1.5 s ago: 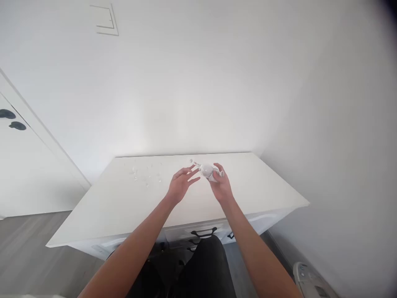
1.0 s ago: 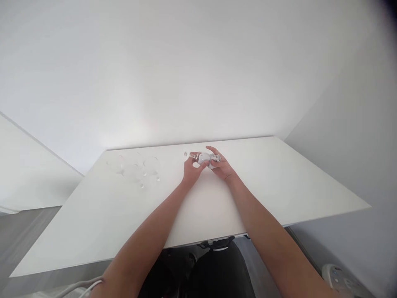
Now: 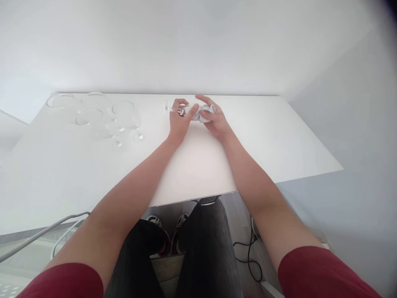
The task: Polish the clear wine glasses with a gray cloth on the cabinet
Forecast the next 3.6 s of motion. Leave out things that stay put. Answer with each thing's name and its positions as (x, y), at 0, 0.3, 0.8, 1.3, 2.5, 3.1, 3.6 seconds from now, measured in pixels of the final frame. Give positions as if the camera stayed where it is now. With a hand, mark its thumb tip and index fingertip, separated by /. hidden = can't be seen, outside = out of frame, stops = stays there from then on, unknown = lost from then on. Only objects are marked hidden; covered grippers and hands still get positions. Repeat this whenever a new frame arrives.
gray cloth: (202, 112) (206, 107) (205, 112) (206, 108) (220, 105) (219, 91) (203, 97)
clear wine glass: (186, 110) (191, 102) (186, 107) (193, 108) (211, 104) (200, 106) (200, 103)
left hand: (199, 105)/(190, 105) (201, 107)/(192, 103) (197, 104)/(188, 103) (203, 110)/(194, 99) (206, 113)/(203, 103) (201, 111)/(203, 117) (201, 109)/(203, 119)
right hand: (203, 108)/(200, 97) (206, 105)/(202, 95) (203, 109)/(200, 96) (207, 104)/(205, 94) (224, 97)/(226, 91) (213, 101)/(209, 98) (213, 94)/(196, 102)

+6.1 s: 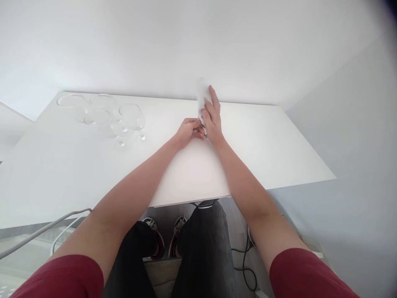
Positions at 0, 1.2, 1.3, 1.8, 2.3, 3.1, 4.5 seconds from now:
gray cloth: (203, 101) (206, 107) (206, 107) (203, 114) (195, 117) hidden (210, 112)
clear wine glass: (203, 114) (201, 113) (200, 113) (199, 112) (192, 111) (193, 115) (192, 112)
left hand: (206, 117)/(202, 128) (200, 112)/(200, 120) (200, 112)/(199, 118) (198, 106)/(196, 108) (198, 104)/(192, 101) (198, 107)/(192, 103) (193, 106)/(188, 101)
right hand: (204, 106)/(196, 104) (210, 103)/(194, 110) (206, 106)/(194, 112) (203, 107)/(199, 120) (191, 118)/(193, 124) unknown

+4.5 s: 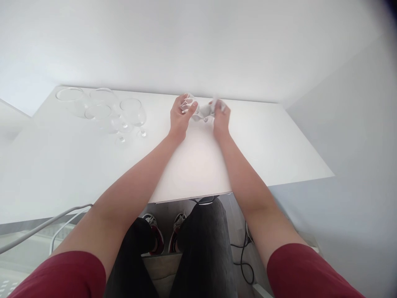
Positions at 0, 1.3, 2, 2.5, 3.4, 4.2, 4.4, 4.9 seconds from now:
gray cloth: (211, 108) (219, 103) (212, 114) (212, 112) (211, 109) (201, 103) (216, 105) (213, 105)
clear wine glass: (193, 108) (195, 108) (199, 110) (193, 108) (190, 106) (199, 109) (208, 110) (206, 109)
left hand: (195, 102)/(189, 96) (198, 104)/(189, 99) (207, 113)/(197, 102) (198, 103)/(191, 106) (192, 98)/(187, 103) (191, 99)/(200, 114) (205, 106)/(201, 116) (196, 102)/(199, 117)

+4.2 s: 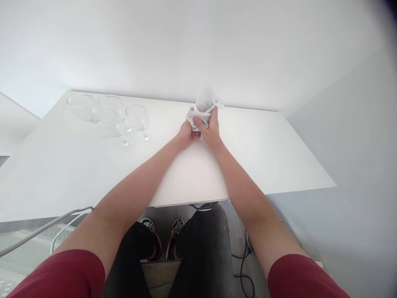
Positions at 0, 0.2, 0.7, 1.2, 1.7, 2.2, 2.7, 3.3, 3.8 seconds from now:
gray cloth: (203, 110) (217, 112) (215, 113) (205, 113) (204, 112) (211, 115) (215, 120) (205, 119) (218, 119)
clear wine glass: (202, 116) (209, 117) (208, 116) (200, 115) (198, 113) (191, 111) (193, 112) (197, 114) (223, 115)
left hand: (194, 106)/(202, 120) (207, 114)/(203, 122) (198, 109)/(201, 124) (187, 106)/(196, 122) (188, 104)/(192, 117) unknown
right hand: (202, 113)/(204, 102) (222, 105)/(209, 105) (220, 106)/(208, 103) (209, 110)/(201, 107) (198, 117)/(200, 114) (205, 116)/(212, 104) (210, 120)/(208, 119) (201, 120)/(203, 124) (214, 120)/(214, 123)

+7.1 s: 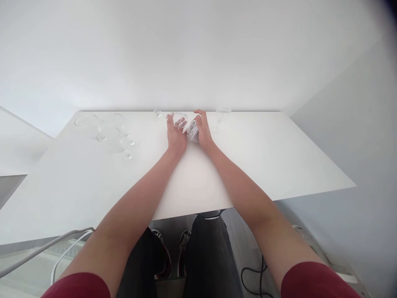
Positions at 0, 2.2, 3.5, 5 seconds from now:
clear wine glass: (174, 119) (181, 111) (186, 110) (188, 110)

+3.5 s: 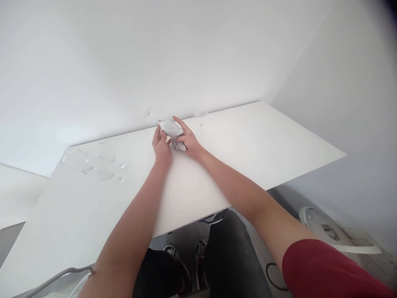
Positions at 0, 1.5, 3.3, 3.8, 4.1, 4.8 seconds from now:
clear wine glass: (165, 125) (167, 125) (168, 132) (173, 129) stops

